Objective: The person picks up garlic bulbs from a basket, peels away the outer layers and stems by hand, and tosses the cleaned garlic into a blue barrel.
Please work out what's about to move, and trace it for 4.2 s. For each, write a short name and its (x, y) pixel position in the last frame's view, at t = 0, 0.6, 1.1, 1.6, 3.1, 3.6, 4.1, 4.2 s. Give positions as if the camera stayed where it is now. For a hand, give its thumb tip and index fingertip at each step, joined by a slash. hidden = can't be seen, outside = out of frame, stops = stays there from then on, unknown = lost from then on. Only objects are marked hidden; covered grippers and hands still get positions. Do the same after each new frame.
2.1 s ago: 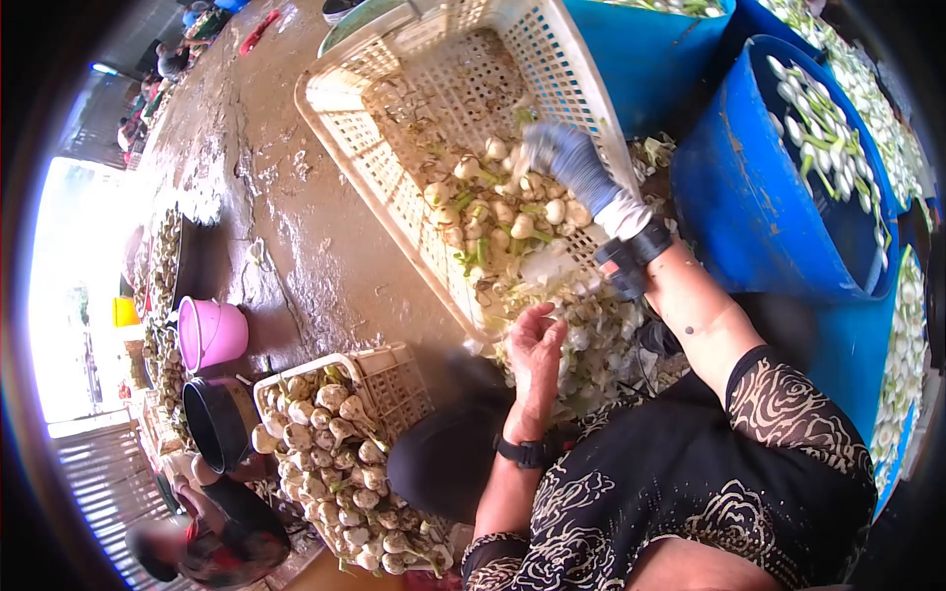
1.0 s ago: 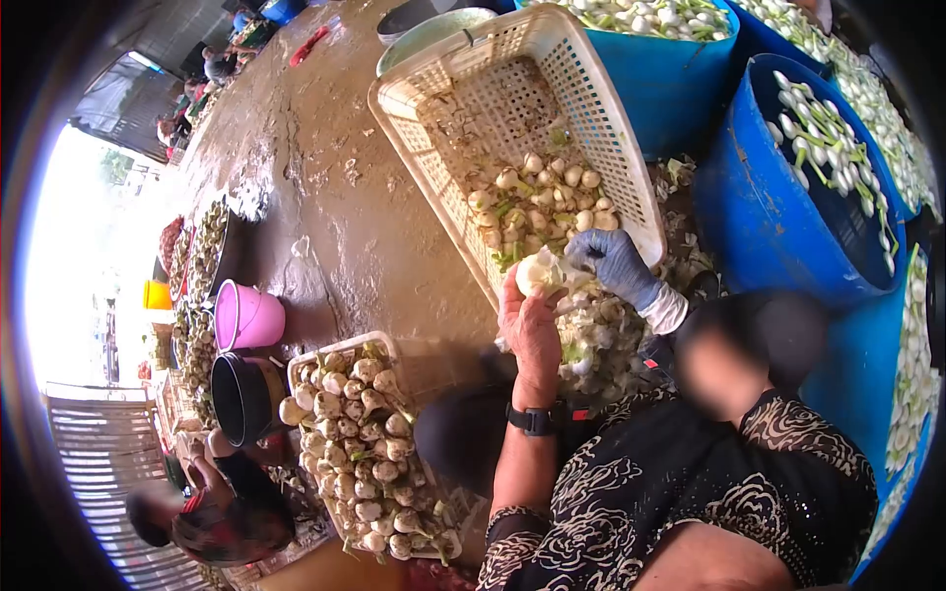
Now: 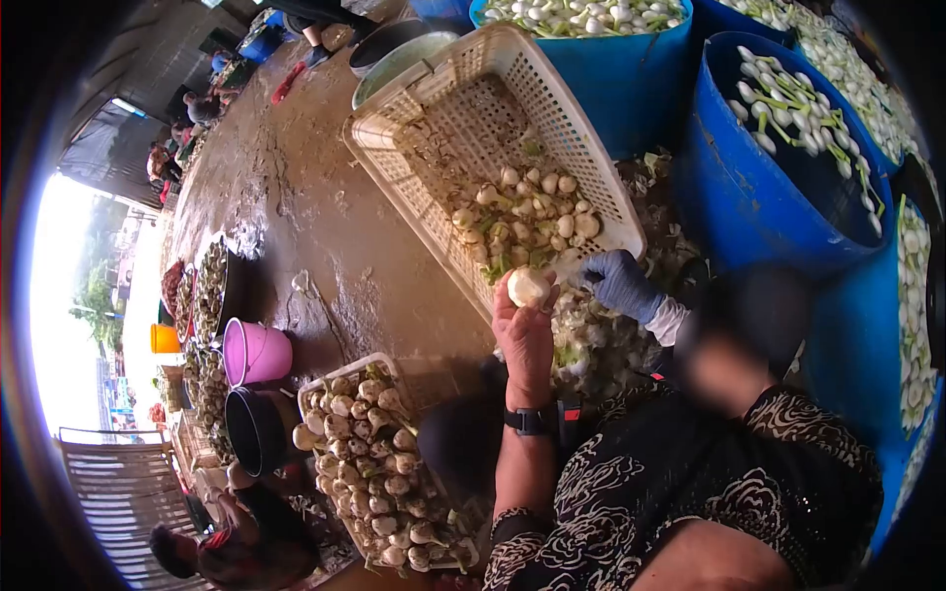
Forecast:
white garlic bulb with green stem: (528, 288) (551, 290) (550, 288) (554, 297) (541, 299) hidden hidden hidden
white garlic bulb with short stem: (566, 226) (566, 226) (566, 226) (566, 226) (566, 226) (566, 226) (545, 233) (531, 240)
left hand: (534, 300)/(517, 271) (569, 303)/(543, 276) (551, 295)/(544, 272) (539, 287)/(558, 288) (538, 291)/(548, 303) (525, 281)/(541, 281) (538, 278)/(540, 276) (535, 280)/(525, 277)
right hand: (575, 284)/(575, 270) (572, 278)/(572, 275) (595, 278)/(599, 276) (572, 303)/(574, 293) (565, 312)/(557, 293) (544, 147)/(537, 142) (541, 231)/(537, 228) (532, 228)/(525, 232)

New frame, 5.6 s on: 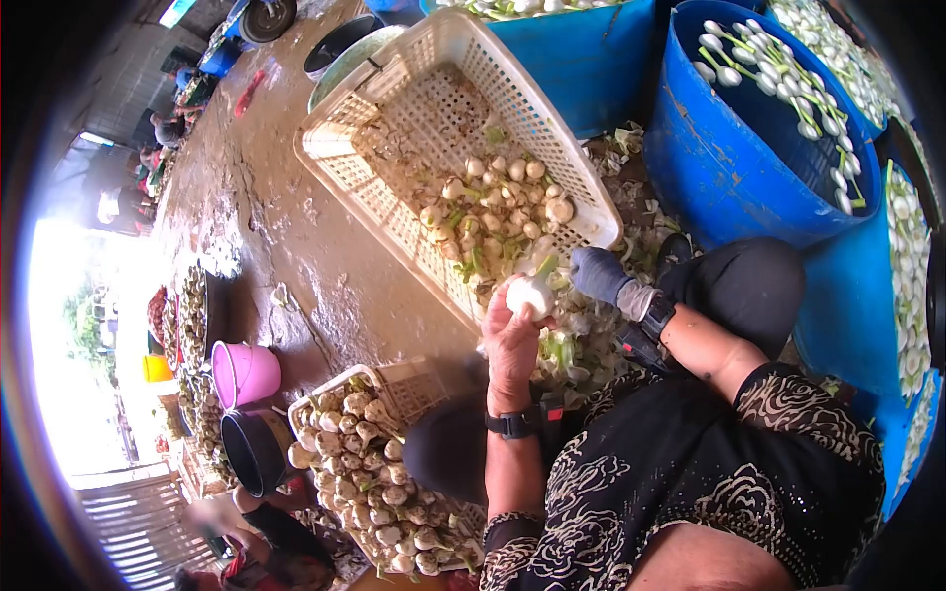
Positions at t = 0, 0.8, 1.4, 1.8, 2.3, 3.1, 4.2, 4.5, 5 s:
white garlic bulb with short stem: (529, 297) (538, 309) (535, 319) (506, 318) (668, 109) hidden hidden hidden hidden
large garlic bulb with green stem: (559, 210) (559, 210) (559, 210) (559, 210) (559, 210) hidden (528, 295) (511, 291) (530, 295)
left hand: (527, 303)/(519, 276) (546, 308)/(543, 306) (534, 298)/(546, 298) (494, 304)/(498, 293) (492, 292)/(518, 290) (497, 282)/(515, 279) (536, 303)/(511, 281) (503, 307)/(502, 278) (559, 298)/(517, 281)
right hand: (569, 268)/(574, 266) (554, 315)/(545, 308) (551, 303)/(546, 296) (558, 317)/(541, 289) (616, 153)/(584, 141) (565, 223)/(556, 219) (541, 273)/(544, 272) (543, 264)/(533, 259) (529, 271)/(536, 276)

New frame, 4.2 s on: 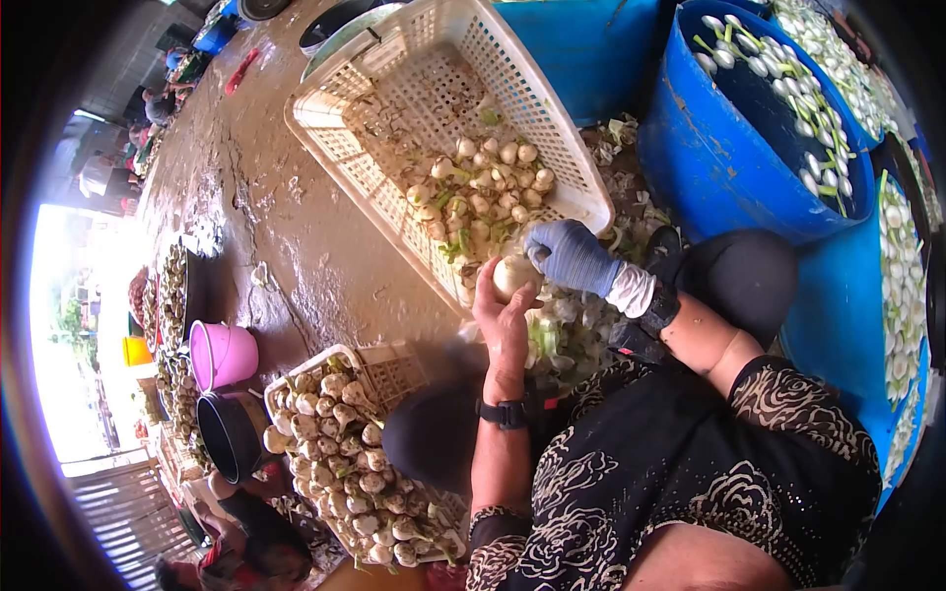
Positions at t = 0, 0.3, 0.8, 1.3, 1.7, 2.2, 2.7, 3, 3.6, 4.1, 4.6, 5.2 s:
large garlic bulb with green stem: (516, 276) (499, 270) (521, 271) (522, 269) (515, 273) (525, 272) (517, 276) (508, 276) (510, 271) (553, 296) (531, 276) (496, 287)
left hand: (527, 281)/(502, 258) (494, 283)/(493, 253) (551, 277)/(508, 259) (533, 275)/(506, 254) (513, 274)/(496, 252) (517, 273)/(505, 254) (489, 271)/(507, 258) (502, 270)/(513, 257) (526, 272)/(494, 256) (550, 315)/(537, 271) (534, 292)/(510, 258) (464, 284)/(481, 269)
right hand: (533, 252)/(536, 250) (535, 242)/(525, 237) (521, 249)/(526, 256) (526, 244)/(526, 247) (530, 263)/(530, 251) (530, 245)/(531, 247) (533, 261)/(532, 241) (531, 271)/(528, 255) (542, 244)/(543, 233) (561, 233)/(563, 224) (542, 256)/(541, 251) (555, 252)/(544, 259)

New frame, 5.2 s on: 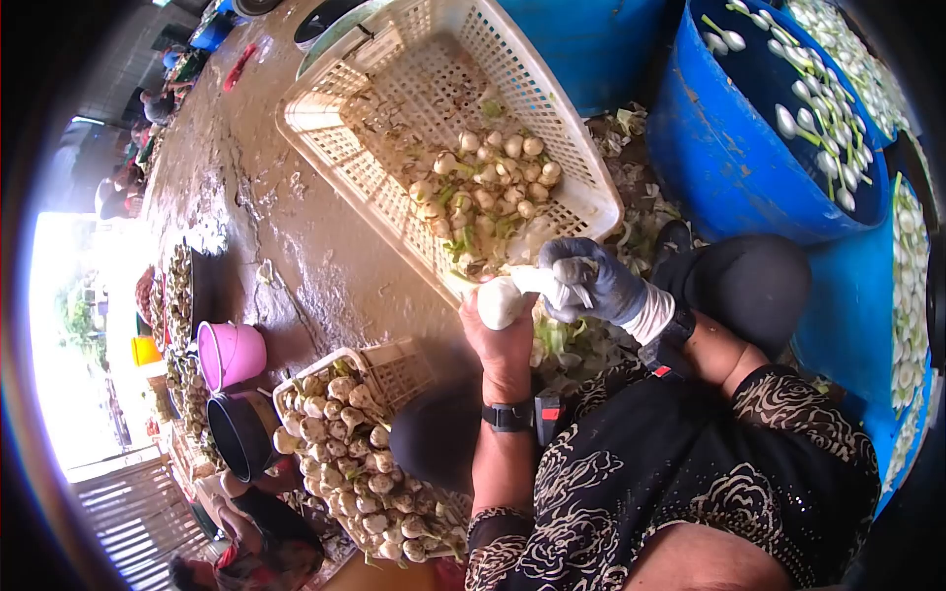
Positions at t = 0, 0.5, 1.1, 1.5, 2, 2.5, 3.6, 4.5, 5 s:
large garlic bulb with green stem: (500, 301) (487, 305) (699, 81) hidden hidden hidden hidden hidden hidden
small garlic bulb with green stem: hidden hidden hidden hidden (457, 226) (482, 276) (509, 274) (515, 274) (517, 281)
left hand: (467, 293)/(485, 277) (464, 297)/(479, 283) (497, 278)/(532, 283) (494, 269)/(517, 269) (479, 277)/(473, 269) (500, 279)/(470, 263) (502, 283)/(496, 257) (507, 283)/(505, 262) (508, 287)/(504, 261)
right hand: (561, 267)/(549, 274) (551, 339)/(534, 309) (703, 78)/(680, 64) (461, 200)/(450, 180) (470, 206)/(465, 211) (491, 255)/(485, 239) (530, 276)/(521, 265) (532, 278)/(534, 271) (533, 283)/(529, 279)

